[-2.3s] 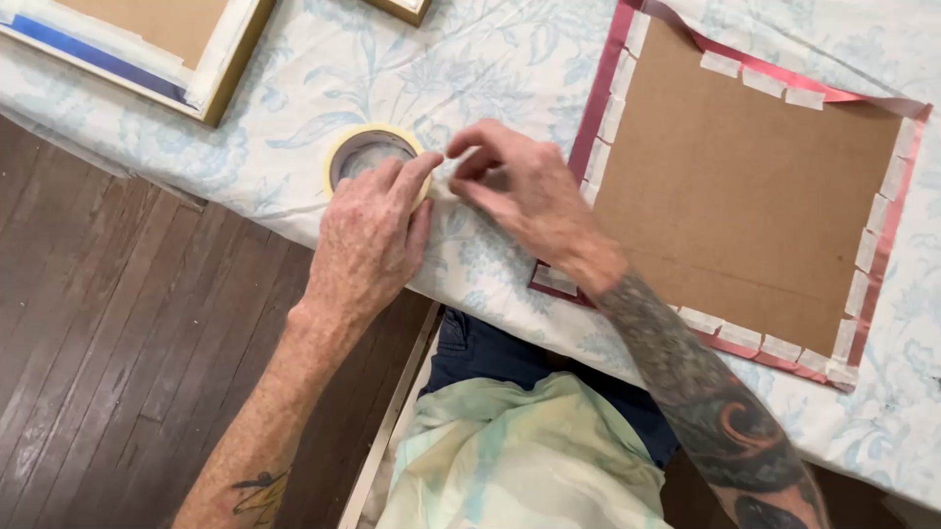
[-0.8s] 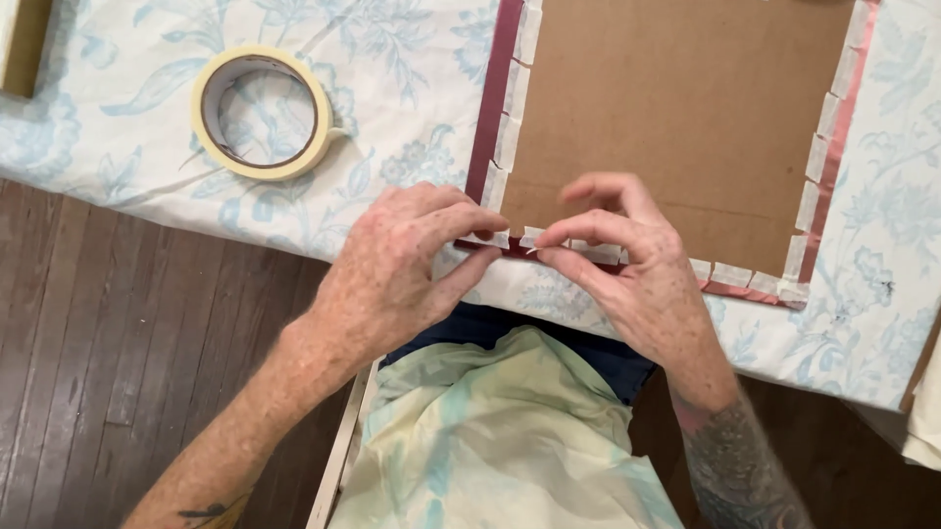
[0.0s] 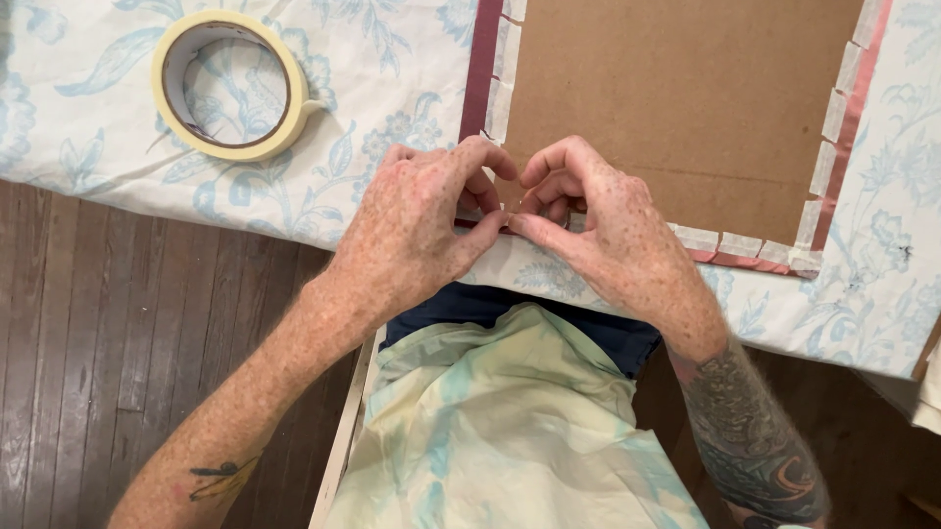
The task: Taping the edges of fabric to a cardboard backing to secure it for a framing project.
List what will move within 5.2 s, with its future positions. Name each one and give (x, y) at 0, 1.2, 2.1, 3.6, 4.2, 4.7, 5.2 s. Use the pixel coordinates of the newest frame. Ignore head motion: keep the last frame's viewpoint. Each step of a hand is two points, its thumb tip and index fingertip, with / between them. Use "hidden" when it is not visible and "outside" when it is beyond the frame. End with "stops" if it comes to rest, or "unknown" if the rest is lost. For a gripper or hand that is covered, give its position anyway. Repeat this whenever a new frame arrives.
left hand: (496, 214)/(509, 184) (505, 223)/(497, 206) (506, 217)/(490, 210) (496, 199)/(474, 209) (489, 225)/(478, 200) (497, 262)/(498, 220) (510, 281)/(513, 224)
right hand: (511, 221)/(522, 195) (514, 221)/(532, 205) (514, 224)/(516, 213) (514, 222)/(524, 221) (526, 230)/(555, 214) (534, 259)/(516, 213) (599, 195)/(584, 164)

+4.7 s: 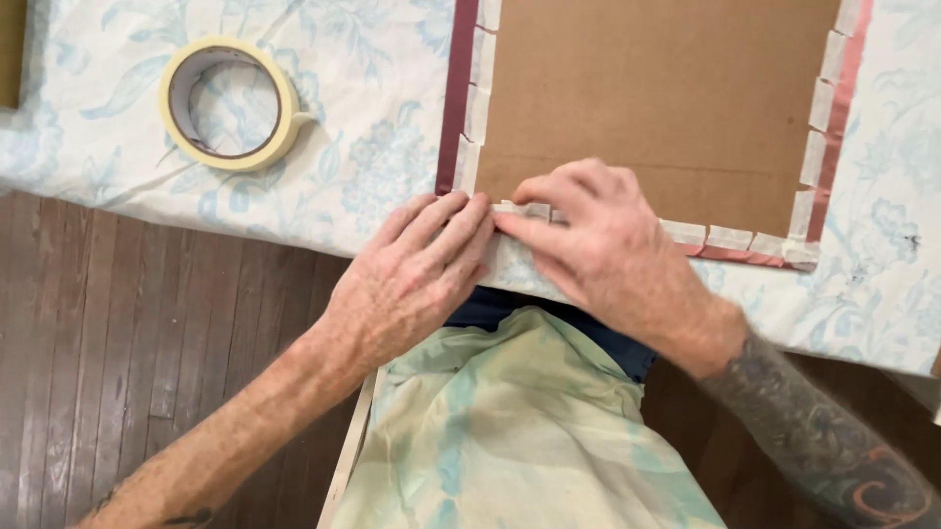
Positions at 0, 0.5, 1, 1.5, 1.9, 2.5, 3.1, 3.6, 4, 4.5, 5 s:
roll of masking tape: (229, 103) (229, 103) (232, 103) (263, 115) (245, 88) (260, 101) stops
small piece of masking tape: hidden hidden hidden (346, 132) hidden hidden (558, 227) (551, 224) (550, 222) (551, 223) (559, 220)
left hand: (487, 258)/(487, 217) (501, 277)/(500, 220) (296, 155)/(269, 96) (328, 138)/(336, 120) (301, 114)/(304, 107) (444, 179)/(447, 117) (538, 233)/(552, 208) (525, 233)/(561, 192) (530, 231)/(562, 193) (540, 229)/(549, 212) (552, 219)/(548, 213)
right hand: (525, 255)/(505, 210) (587, 191)/(569, 160) (319, 152)/(286, 76) (350, 142)/(337, 123) (321, 169)/(305, 162) (600, 234)/(602, 228) (567, 221)/(593, 199) (563, 226)/(581, 202) (555, 227)/(579, 205) (558, 230)/(576, 205) (577, 227)/(583, 219)

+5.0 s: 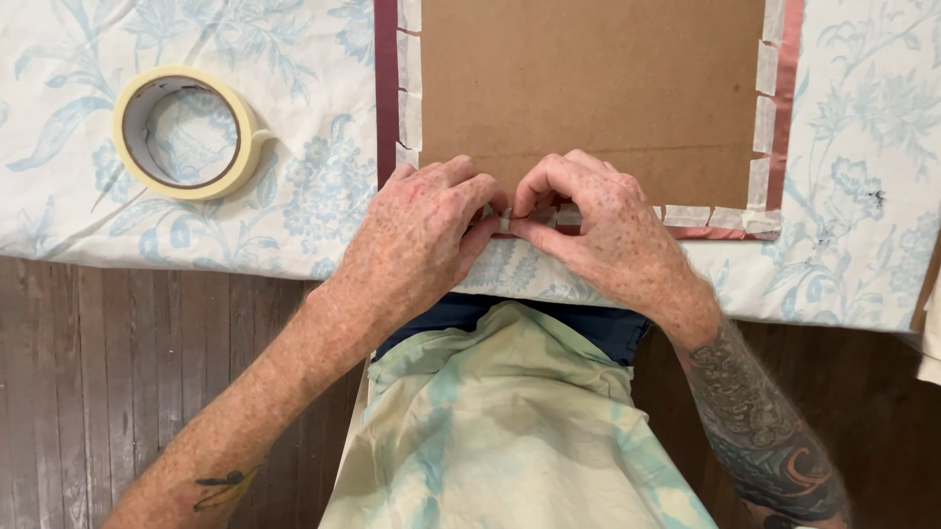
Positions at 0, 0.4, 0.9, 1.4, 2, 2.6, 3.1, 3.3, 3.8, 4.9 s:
left hand: (498, 219)/(493, 213) (501, 211)/(485, 214) (495, 216)/(483, 216) (488, 211)/(478, 214) (494, 226)/(480, 201) (437, 214)/(461, 195) (514, 292)/(484, 229) (509, 279)/(489, 229) (515, 309)/(483, 239) (469, 298)/(444, 256)
right hand: (521, 225)/(524, 217) (516, 225)/(528, 214) (516, 224)/(516, 218) (513, 224)/(512, 219) (499, 236)/(531, 208) (536, 242)/(518, 211) (546, 234)/(510, 214) (546, 243)/(515, 217) (485, 215)/(506, 218) (446, 219)/(451, 218)

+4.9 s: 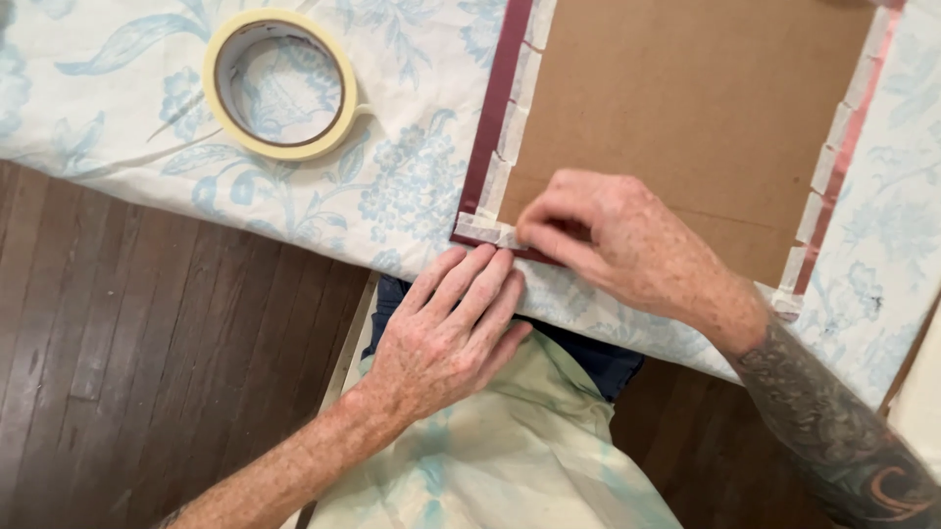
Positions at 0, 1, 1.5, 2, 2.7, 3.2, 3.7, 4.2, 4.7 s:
left hand: (532, 320)/(517, 274) (524, 307)/(511, 263) (539, 313)/(521, 255) (548, 296)/(524, 249) (571, 311)/(563, 263) (582, 311)/(579, 266) (654, 337)/(680, 281) (710, 370)/(747, 303) (744, 439)/(731, 349)
right hand: (528, 239)/(527, 237) (513, 235)/(529, 235) (497, 201)/(497, 204) (543, 235)/(545, 230) (576, 257)/(578, 254) (621, 246)/(625, 244) (783, 279)/(768, 283) (783, 298)/(767, 301) (896, 191)/(870, 163)

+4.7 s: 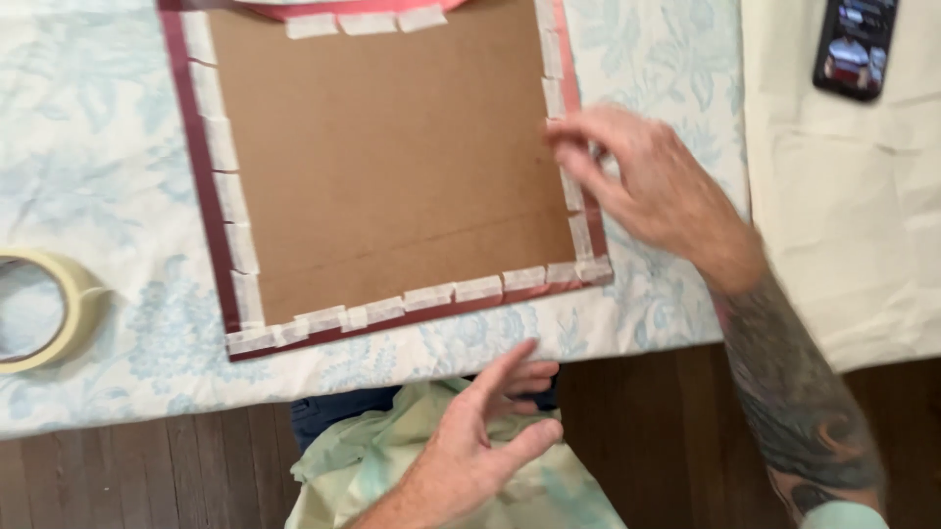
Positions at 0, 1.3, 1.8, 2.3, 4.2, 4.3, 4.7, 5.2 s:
cardboard backing covered in red fabric: (394, 162) (422, 104) (415, 135) (411, 150) hidden hidden (400, 247) (338, 205)
left hand: (557, 425)/(536, 337) (471, 390)/(441, 320) unknown
right hand: (562, 150)/(543, 131) outside (778, 11)/outside (472, 385)/(452, 332) (689, 400)/(646, 370) (692, 425)/(649, 388) (658, 469)/(616, 448) (563, 371)/(582, 338)

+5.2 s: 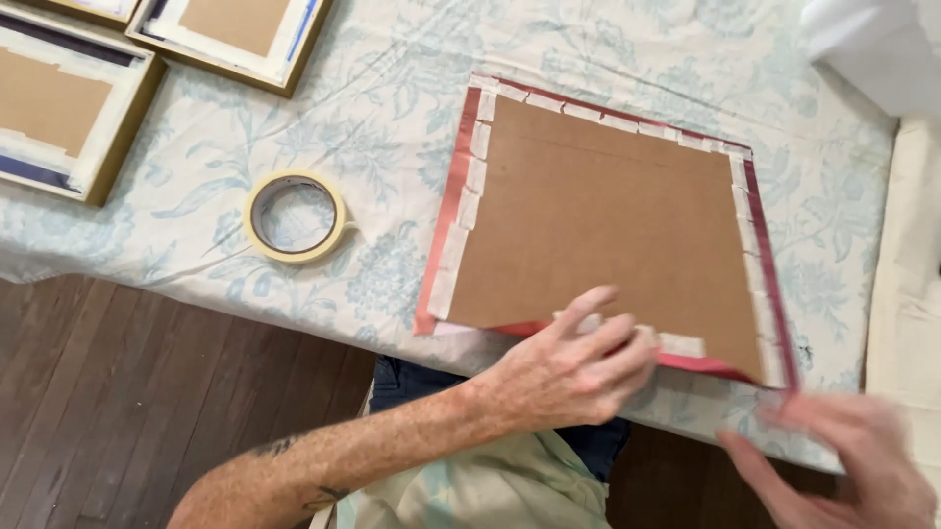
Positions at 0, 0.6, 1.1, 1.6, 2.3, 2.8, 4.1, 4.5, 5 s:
roll of masking tape: (296, 216) (296, 216) (296, 216) (296, 216) (296, 216) (321, 239) (354, 247) (332, 226) (343, 221)
cardboard backing covered in red fabric: (606, 228) (810, 45) (794, 218) (678, 200) (601, 232) stops
left hand: (631, 351)/(643, 339) (621, 276)/(590, 232) (633, 387)/(616, 346) (573, 434)/(587, 392) (318, 300)/(307, 248) (342, 285)/(359, 241) (403, 261)/(417, 269) (378, 239)/(384, 215) (471, 336)/(465, 299)
right hand: (722, 421)/(756, 396) outside outside/(939, 95) (754, 304)/(755, 281) (590, 392)/(610, 341) (366, 256)/(368, 215) (414, 268)/(417, 261) (406, 444)/(376, 452) (583, 400)/(588, 391)

